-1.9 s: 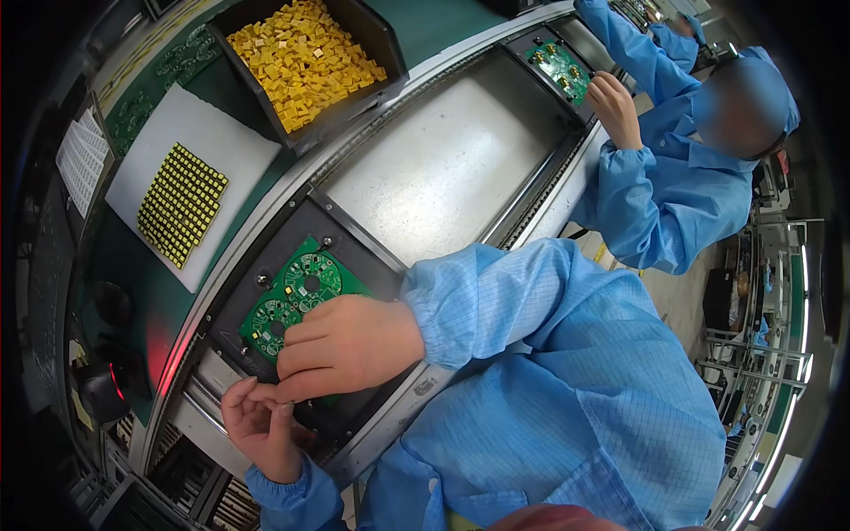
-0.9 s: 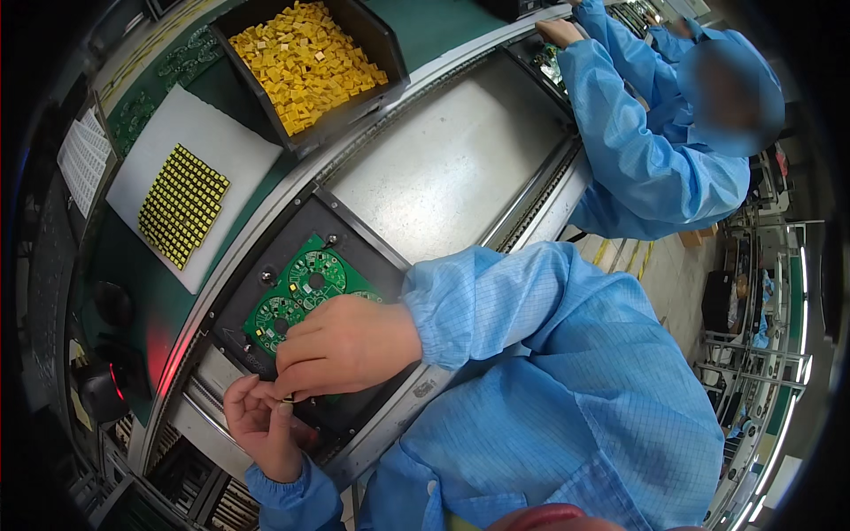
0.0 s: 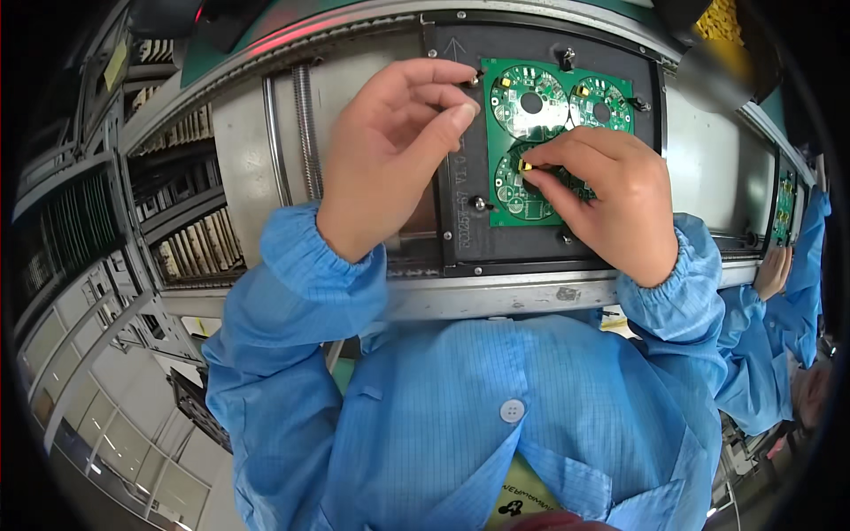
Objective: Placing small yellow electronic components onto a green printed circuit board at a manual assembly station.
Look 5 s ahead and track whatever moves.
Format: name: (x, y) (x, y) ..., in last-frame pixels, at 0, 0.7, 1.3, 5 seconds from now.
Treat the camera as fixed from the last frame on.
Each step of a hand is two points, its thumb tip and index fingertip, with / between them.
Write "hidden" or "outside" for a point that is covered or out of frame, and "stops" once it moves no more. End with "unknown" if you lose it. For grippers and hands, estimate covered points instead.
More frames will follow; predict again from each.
small yellow and black component: (527, 166) (523, 164) hidden (462, 143)
left hand: (466, 118)/(464, 76) (486, 132)/(490, 91) (474, 154)/(491, 122) (466, 123)/(483, 99)
right hand: (542, 175)/(543, 160) (531, 176)/(533, 165) (535, 190)/(532, 174) unknown

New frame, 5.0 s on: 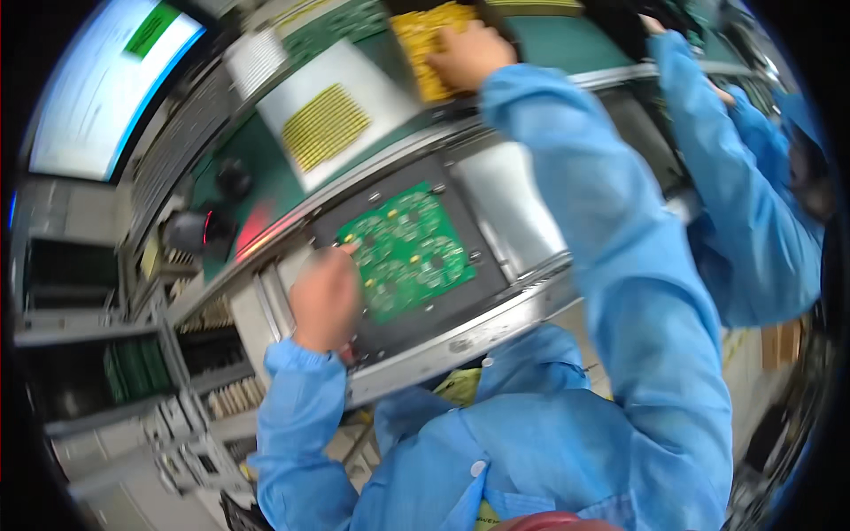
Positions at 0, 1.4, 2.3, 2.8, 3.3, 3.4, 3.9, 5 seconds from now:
handful of yellow box capacitors: hidden (359, 249) (392, 235) (363, 223) (353, 233) (358, 231) hidden hidden
yellow box capacitor: hidden hidden (450, 131) hidden hidden hidden (453, 128) (424, 169)
left hand: (356, 268)/(354, 249) (341, 220)/(399, 211) (375, 212)/(395, 206) (379, 217)/(379, 207) (389, 218)/(385, 209) (385, 221)/(381, 211) (388, 216)/(387, 209) (384, 212)/(386, 196)
right hand: (432, 46)/(448, 27) (361, 265)/(376, 247) (453, 124)/(433, 132) (479, 109)/(450, 120) (499, 114)/(468, 106) (478, 112)/(445, 106) (462, 123)/(449, 122) (426, 170)/(421, 162)

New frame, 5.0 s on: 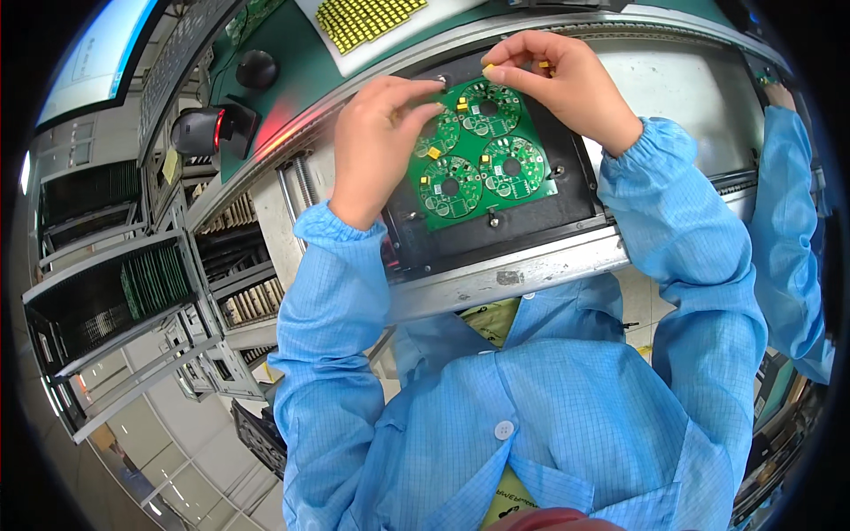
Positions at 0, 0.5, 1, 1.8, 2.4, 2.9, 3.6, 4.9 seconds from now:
yellow box capacitor: hidden hidden (443, 104) (410, 122) hidden hidden hidden hidden
yellow box capacitor: (489, 68) (472, 92) (471, 92) (486, 92) stops
yellow box capacitor: (434, 153) (434, 153) (434, 153) (434, 153) (434, 153) (434, 153) (455, 143) (429, 123)
yellow box capacitor: hidden hidden hidden hidden (519, 63) (509, 111) (509, 144) (517, 144)
left hand: (435, 111)/(438, 92) (441, 115)/(446, 101) (438, 111)/(446, 94) (477, 173)/(482, 163) unknown
right hand: (491, 69)/(486, 59) (479, 91)/(470, 80) (488, 94)/(475, 75) (532, 55)/(502, 49) (514, 50)/(497, 61) (516, 117)/(504, 98) (519, 144)/(513, 134) (602, 48)/(578, 37)

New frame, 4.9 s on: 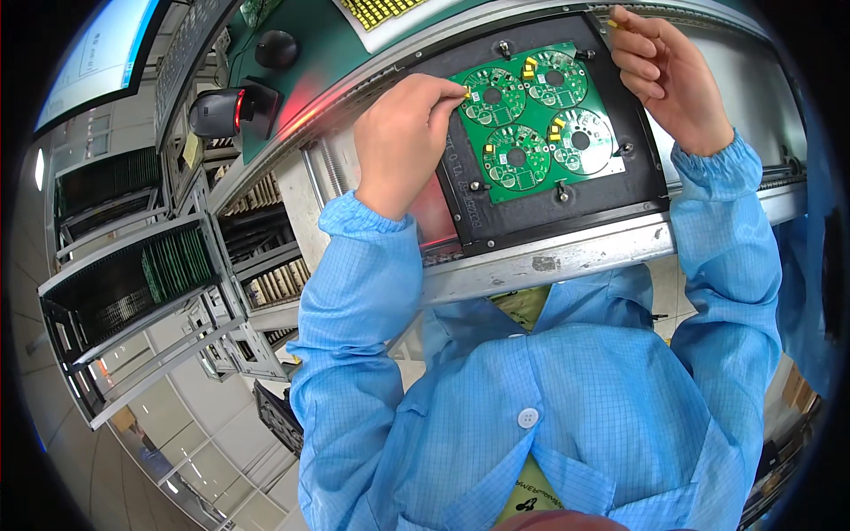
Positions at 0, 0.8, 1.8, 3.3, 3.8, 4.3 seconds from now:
yellow box capacitor: (467, 96) (491, 84) stops
yellow box capacitor: (612, 23) hidden (468, 82) (450, 88) (461, 93) (465, 95)
left hand: (457, 100)/(457, 96) (496, 107)/(496, 81) (461, 93)/(463, 79) (454, 93)/(452, 76) (465, 99)/(460, 80) (468, 101)/(467, 85)
right hand: (648, 27)/(623, 14) (583, 53)/(569, 72) (490, 72)/(463, 56) (505, 68)/(494, 58) stops

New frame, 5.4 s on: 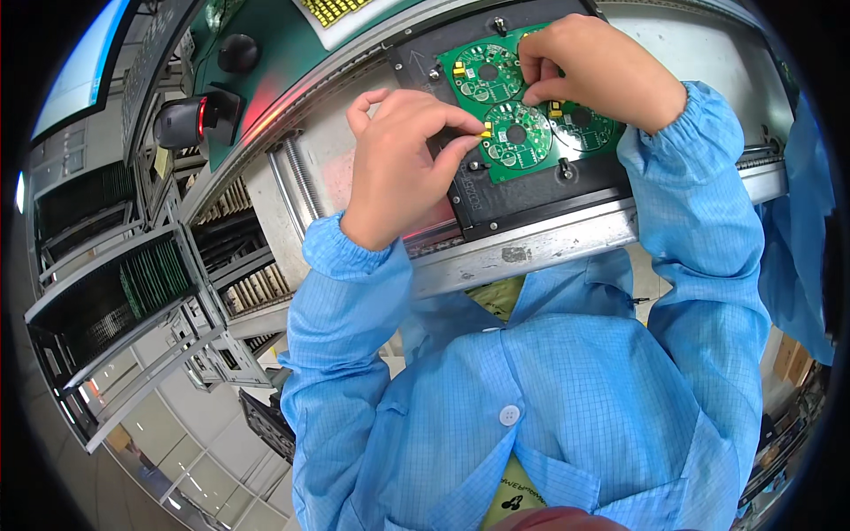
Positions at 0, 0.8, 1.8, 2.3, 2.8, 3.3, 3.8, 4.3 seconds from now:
yellow box capacitor: (485, 134) hidden (512, 126) stops
left hand: (472, 140)/(473, 131) (476, 139)/(486, 137) (477, 131)/(475, 126) (479, 132)/(476, 125) (479, 133)/(479, 127) (478, 129)/(499, 110) (476, 131)/(490, 92) (477, 139)/(490, 103)
right hand: (540, 97)/(544, 78) (517, 105)/(514, 88) (519, 110)/(508, 97) (522, 110)/(512, 96) (525, 109)/(515, 95) (514, 16)/(498, 1) (505, 36)/(483, 24) (502, 51)/(494, 39)

